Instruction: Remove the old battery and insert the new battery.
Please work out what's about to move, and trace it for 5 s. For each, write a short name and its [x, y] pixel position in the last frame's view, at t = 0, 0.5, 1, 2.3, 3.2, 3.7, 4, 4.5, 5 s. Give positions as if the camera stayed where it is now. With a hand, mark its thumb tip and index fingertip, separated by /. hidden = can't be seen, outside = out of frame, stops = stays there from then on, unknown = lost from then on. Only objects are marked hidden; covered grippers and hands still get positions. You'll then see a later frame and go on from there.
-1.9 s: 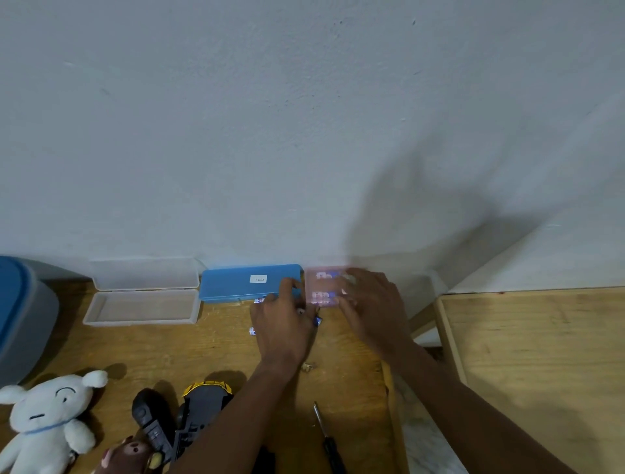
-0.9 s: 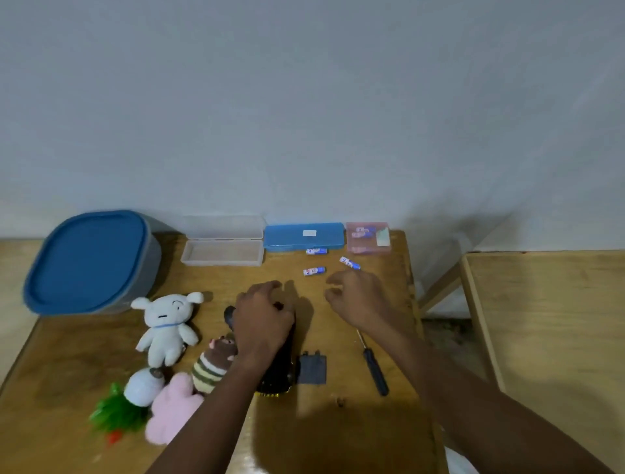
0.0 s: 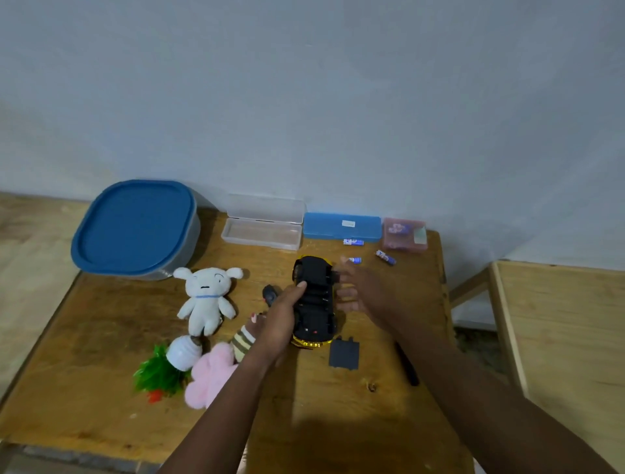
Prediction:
gold toy car with black underside: [313, 301] [308, 302] [319, 297] [314, 279] [323, 295] [328, 283] [326, 284] [327, 289] [317, 291]
blue and white battery: [353, 260] [345, 266] [325, 311] [319, 299] stops
blue and white battery: [386, 257] [386, 257] [386, 257] [386, 257] [337, 280] [341, 295] [336, 295] [331, 288] [317, 293]
left hand: [307, 283]/[316, 286] [293, 290]/[311, 292] [304, 297]/[325, 297] [304, 266]/[314, 266] [310, 281]/[328, 281] [320, 281]/[341, 281] [318, 282]/[339, 281] [315, 283]/[335, 284] [300, 275]/[323, 279]
right hand: [336, 265]/[328, 274] [353, 269]/[345, 269] [327, 318]/[333, 311] [353, 265]/[348, 265] [339, 289]/[340, 278] [329, 299]/[330, 287] [329, 300]/[326, 290] [320, 300]/[348, 276] [333, 253]/[338, 257]

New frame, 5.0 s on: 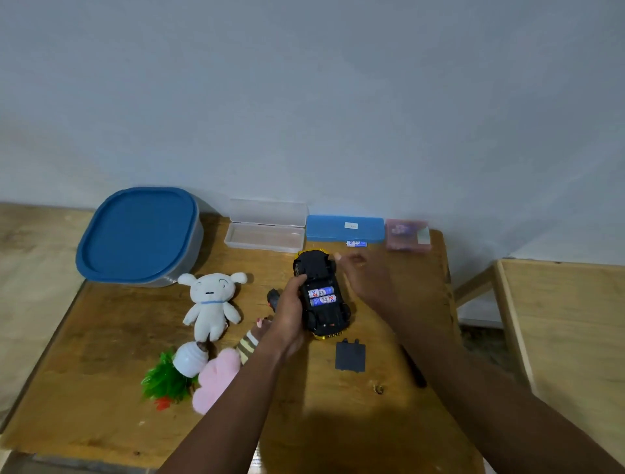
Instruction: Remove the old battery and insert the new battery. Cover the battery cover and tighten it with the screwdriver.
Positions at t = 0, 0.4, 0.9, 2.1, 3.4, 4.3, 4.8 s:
gold toy car with black underside: [321, 293] [310, 292] [306, 297] [348, 327] [314, 360] [318, 358] [343, 347]
blue and white battery: [356, 243] [356, 243] [352, 252] [347, 315] [317, 352] [317, 352] hidden
black battery cover: [350, 356] [350, 356] [350, 356] [350, 356] [347, 352] [355, 314] [346, 347]
left hand: [305, 279]/[328, 282] [293, 276]/[314, 280] [291, 280]/[314, 283] [328, 307]/[359, 307] [306, 340]/[324, 347] [309, 335]/[324, 340] [330, 322]/[352, 327]
right hand: [337, 256]/[342, 260] [354, 249]/[354, 248] [355, 249]/[355, 247] [356, 321]/[363, 312] [351, 362]/[350, 334] [367, 319]/[364, 314] [358, 339]/[351, 328]

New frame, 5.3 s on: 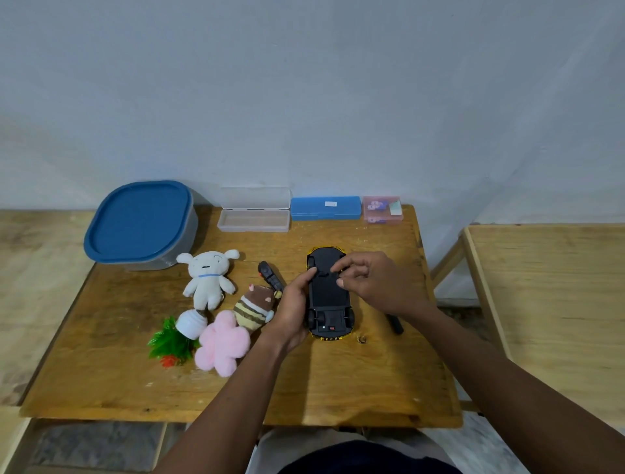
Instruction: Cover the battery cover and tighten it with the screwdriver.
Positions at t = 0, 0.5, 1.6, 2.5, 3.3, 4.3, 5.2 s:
gold toy car with black underside: [329, 293] [331, 291] [338, 319] [337, 326] stops
black battery cover: [329, 291] [331, 289] [344, 313] stops
black-handled screwdriver: [394, 323] hidden [388, 296] [377, 283] [377, 283] hidden hidden
left hand: [315, 271]/[337, 275] [323, 269]/[333, 272] [332, 299]/[334, 298] [332, 307]/[339, 308] stops
right hand: [338, 281]/[331, 272] [337, 275]/[342, 246] [380, 300]/[380, 294] [377, 292]/[378, 297] [374, 293]/[376, 296] [346, 309]/[348, 307] [344, 308]/[344, 309]

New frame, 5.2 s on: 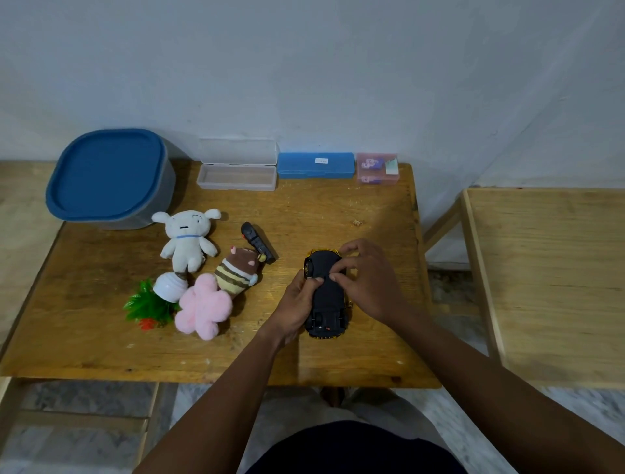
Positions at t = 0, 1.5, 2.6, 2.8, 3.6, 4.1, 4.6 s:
gold toy car with black underside: [326, 294] [325, 294] [310, 266] stops
left hand: [321, 277]/[329, 271] [318, 277]/[328, 271] [310, 249]/[310, 239] [309, 250]/[309, 240] [308, 251]/[309, 239] [308, 251]/[308, 237] [308, 250]/[306, 234]
right hand: [331, 273]/[331, 274] [339, 263]/[338, 260] [337, 249]/[329, 244] [335, 249]/[328, 242] [331, 253]/[324, 247] [334, 253]/[324, 247] [331, 250]/[321, 241]

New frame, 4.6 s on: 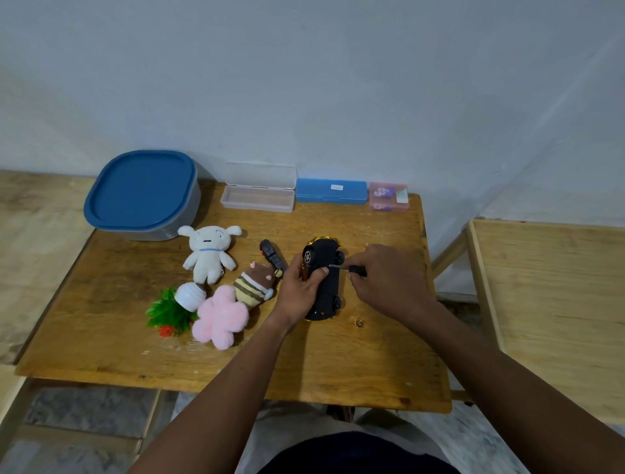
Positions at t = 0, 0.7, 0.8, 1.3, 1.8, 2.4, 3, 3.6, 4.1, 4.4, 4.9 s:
gold toy car with black underside: [322, 279] [322, 280] [322, 279] [321, 274] [324, 275] [321, 271] [321, 272] [326, 271] [326, 265] [324, 262] [319, 259]
black-handled screwdriver: [355, 269] [356, 269] [357, 269] [358, 265] [349, 266] [347, 260] [358, 259] [364, 257] [363, 256] [356, 252] [346, 250]
left hand: [324, 266]/[323, 251] [324, 267]/[323, 253] [324, 267]/[323, 252] [323, 263]/[321, 250] [327, 265]/[324, 252] [323, 260]/[321, 248] [324, 261]/[321, 248] [328, 260]/[327, 248] [327, 254]/[327, 240] [326, 250]/[326, 235] [320, 246]/[320, 234]
right hand: [348, 265]/[338, 257] [349, 267]/[340, 259] [349, 267]/[341, 259] [348, 263]/[339, 257] [351, 261]/[349, 266] [348, 250]/[361, 267] [347, 255]/[357, 260] [354, 256]/[360, 255] [360, 257]/[365, 254] [351, 244]/[366, 260] [345, 244]/[362, 259]

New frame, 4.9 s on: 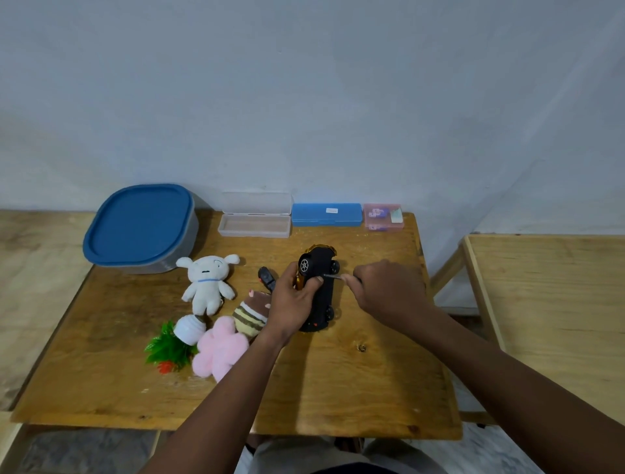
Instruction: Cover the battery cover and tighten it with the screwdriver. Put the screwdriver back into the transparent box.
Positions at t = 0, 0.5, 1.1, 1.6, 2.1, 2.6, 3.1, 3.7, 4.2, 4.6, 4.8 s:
gold toy car with black underside: [317, 287] [320, 284] [321, 280] [322, 279] [321, 282] [325, 283] [323, 282] [329, 284] [321, 300] stops
black-handled screwdriver: [344, 278] [350, 273] [353, 271] [356, 278] [345, 274] [359, 268] [359, 271] [358, 265] [282, 237] [267, 223] [265, 226]
left hand: [318, 275]/[317, 263] [321, 271]/[321, 258] [323, 266]/[322, 254] [326, 269]/[324, 256] [324, 271]/[324, 257] [324, 277]/[324, 264] [337, 271]/[317, 258] [348, 277]/[316, 263] [244, 247]/[233, 224] [242, 230]/[224, 195] [240, 227]/[218, 187]
right hand: [342, 272]/[360, 286] [344, 273]/[357, 276] [350, 273]/[358, 275] [350, 281]/[352, 268] [344, 271]/[356, 281] [346, 264]/[356, 282] [357, 270]/[356, 274] [360, 268]/[356, 265] [289, 242]/[283, 231] [268, 222]/[267, 217] [269, 224]/[268, 218]

